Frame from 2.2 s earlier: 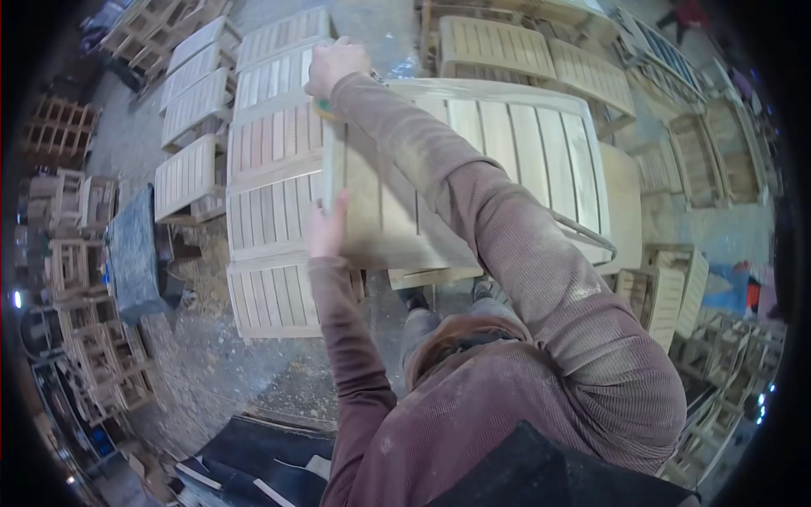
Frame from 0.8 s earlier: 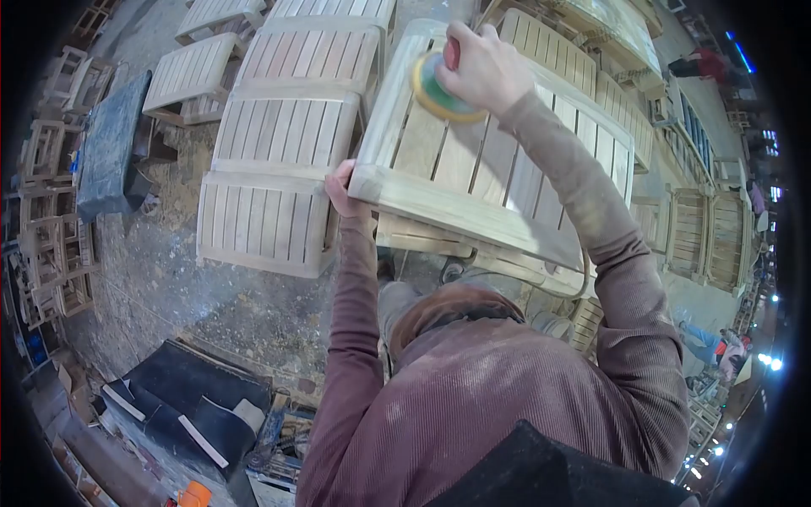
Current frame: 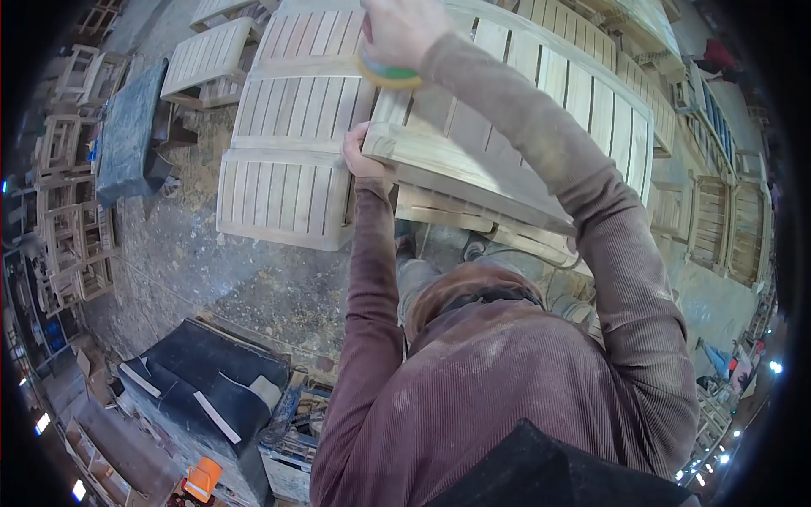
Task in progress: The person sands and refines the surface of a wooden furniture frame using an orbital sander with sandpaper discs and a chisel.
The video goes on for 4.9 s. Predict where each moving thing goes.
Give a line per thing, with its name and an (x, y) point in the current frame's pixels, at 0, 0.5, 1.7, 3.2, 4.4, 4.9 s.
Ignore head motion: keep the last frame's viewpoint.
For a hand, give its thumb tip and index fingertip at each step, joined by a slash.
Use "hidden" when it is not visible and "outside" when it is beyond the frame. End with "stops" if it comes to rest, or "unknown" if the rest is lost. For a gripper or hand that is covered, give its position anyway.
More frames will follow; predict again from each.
red orbital sander with yellow-green pad: (388, 57) (482, 27) (651, 295) (662, 272) (622, 149) (622, 149)
left hand: (343, 136)/(370, 122) (361, 127)/(374, 126) (553, 190)/(541, 102) unknown
right hand: (369, 31)/(379, 11) (487, 5)/outside (663, 307)/(686, 306) (674, 288)/(699, 287) (501, 296)/(500, 288) (524, 325)/(517, 318)

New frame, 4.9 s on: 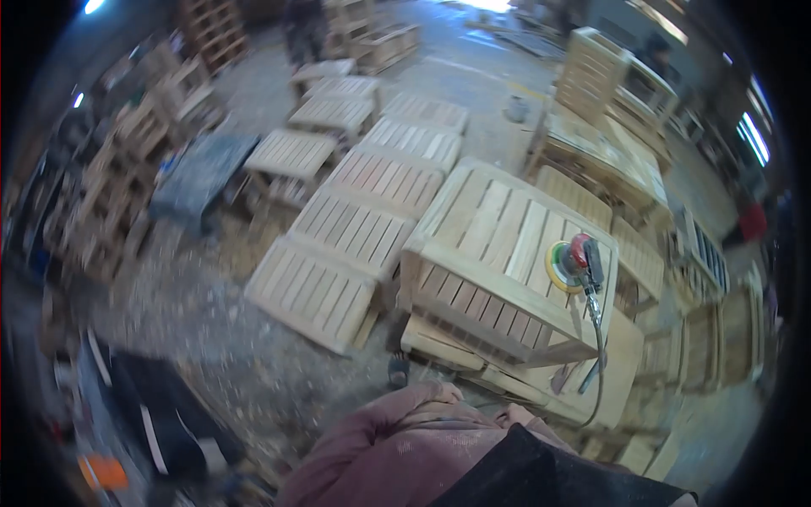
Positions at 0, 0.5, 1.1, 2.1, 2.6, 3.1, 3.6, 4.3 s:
small dark shiny object: hidden hidden hidden hidden hidden hidden (206, 149) (242, 100)
left hand: (457, 403)/(464, 399) (434, 435)/(441, 430) (324, 447)/(333, 442) (173, 336)/(180, 335) (169, 298)/(179, 297) (191, 250)/(199, 249) (208, 210)/(211, 209) (199, 222)/(200, 223)
right hand: (499, 424)/(492, 421) (459, 450)/(460, 445) (323, 443)/(327, 439) (177, 332)/(179, 332) (163, 290)/(167, 289) (180, 234)/(185, 235) (203, 153)/(207, 148) (247, 92)/(244, 94)

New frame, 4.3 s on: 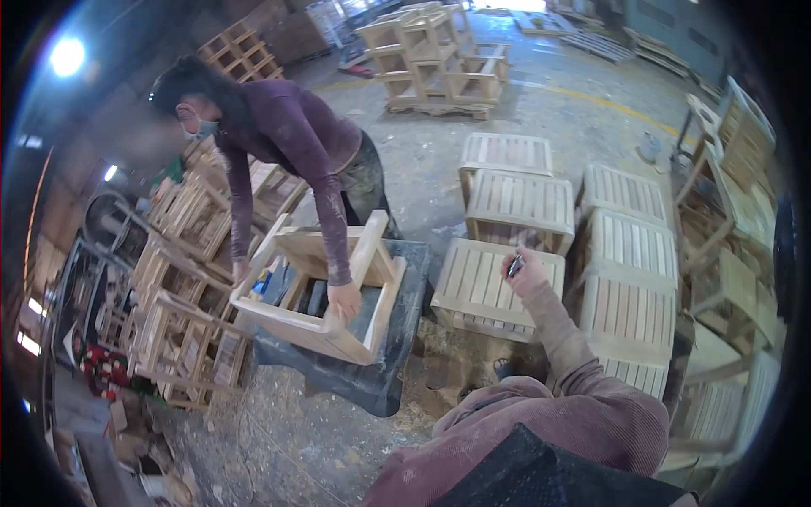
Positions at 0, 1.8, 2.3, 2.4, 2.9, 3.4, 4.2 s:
left hand: (421, 441)/(419, 438) (479, 363)/(475, 363) (453, 387)/(451, 383) (443, 394)/(443, 390) (423, 482)/(420, 478) (518, 498)/(519, 493) outside
right hand: (520, 246)/(515, 251) (522, 21)/(515, 16) (527, 304)/(533, 309) (548, 341)/(551, 347) outside outside unknown

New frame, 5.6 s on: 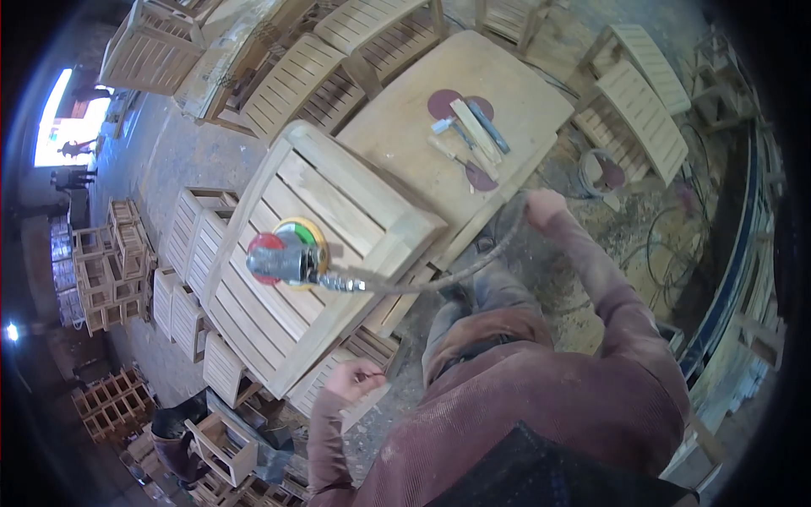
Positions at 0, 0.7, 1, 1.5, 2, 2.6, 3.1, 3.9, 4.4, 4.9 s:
red orbital sander with yellow-green pad: (286, 255) (286, 255) (286, 255) (286, 255) (286, 255) (281, 262) (280, 263) (216, 317) (213, 317) (213, 306)
small white glue bottle: (441, 125) (433, 127) (430, 128) (315, 188) (269, 377) (227, 337) (226, 335) (217, 366) (216, 366) (221, 359)
left hand: (385, 387)/(384, 379) (469, 323)/(461, 323) (468, 290)/(461, 288) (409, 188)/(322, 164) (287, 360)/(265, 355) (236, 339)/(219, 331) (235, 338)/(221, 332) (220, 359)/(215, 361) (218, 358)/(213, 360) (222, 357)/(214, 355)
right hand: (531, 213)/(532, 211) (436, 133)/(433, 131) (432, 133)/(440, 135) (361, 151)/(364, 184) (271, 320)/(251, 292) (253, 296)/(229, 259) (256, 300)/(232, 261) (196, 329)/(189, 317) (195, 331)/(186, 319) (197, 319)/(184, 304)

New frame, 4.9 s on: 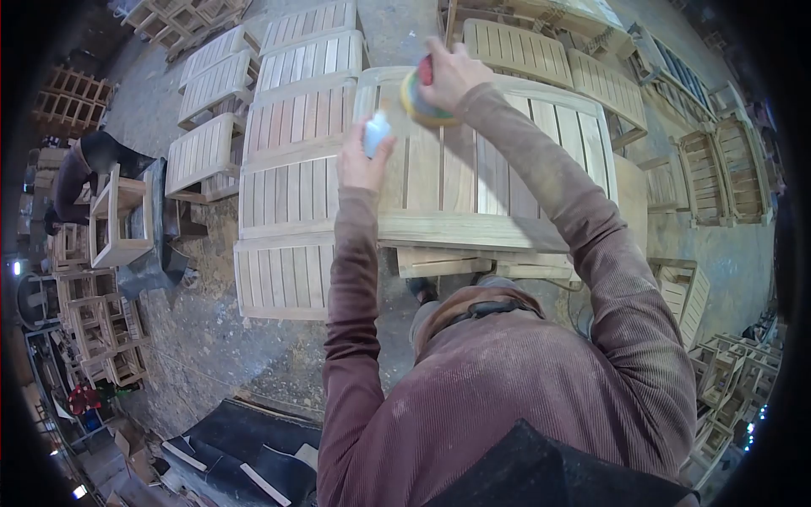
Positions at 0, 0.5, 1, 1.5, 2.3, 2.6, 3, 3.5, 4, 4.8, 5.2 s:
red orbital sander with yellow-green pad: (430, 91) (541, 114) (520, 124) (407, 84) (412, 106) (415, 74) (438, 162) (435, 133) (446, 141) (491, 63) (545, 178)
small white glue bottle: (376, 132) (419, 140) (391, 142) (325, 188) (320, 195) (322, 196) (322, 196) (322, 196) (325, 195) (350, 172) (474, 99)
left hand: (384, 133)/(362, 119) (427, 149)/(408, 134) (401, 151)/(385, 138) (337, 184)/(316, 183) (326, 187)/(309, 188) (328, 190)/(310, 192) (325, 189)/(309, 191) (325, 188)/(310, 191) (328, 188)/(314, 190) (366, 167)/(344, 164) (475, 112)/(464, 88)
right hand: (430, 77)/(436, 53) (542, 105)/(559, 80) (522, 122)/(525, 88) (400, 76)/(405, 65) (403, 79)/(408, 64) (410, 62)/(418, 50) (439, 147)/(439, 125) (433, 110)/(437, 92) (452, 123)/(455, 101) (493, 47)/(502, 36) (555, 184)/(568, 142)

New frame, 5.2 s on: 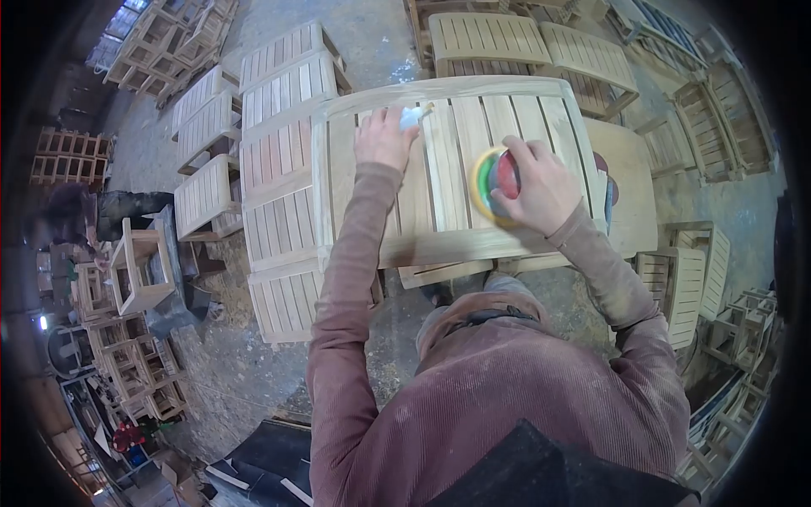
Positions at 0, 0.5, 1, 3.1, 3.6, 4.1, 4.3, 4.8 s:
red orbital sander with yellow-green pad: (502, 183) (507, 180) (421, 175) (427, 208) (452, 198) (473, 189) (539, 157) (351, 281)
small white glue bottle: (411, 118) (419, 105) (366, 130) hidden hidden hidden hidden (290, 250)
left hand: (414, 131)/(399, 109) (420, 117)/(407, 99) (381, 141)/(366, 121) (309, 223)/(298, 212) unknown
right hand: (503, 193)/(508, 144) (508, 186)/(518, 144) (426, 167)/(423, 146) (392, 186)/(399, 160) unknown

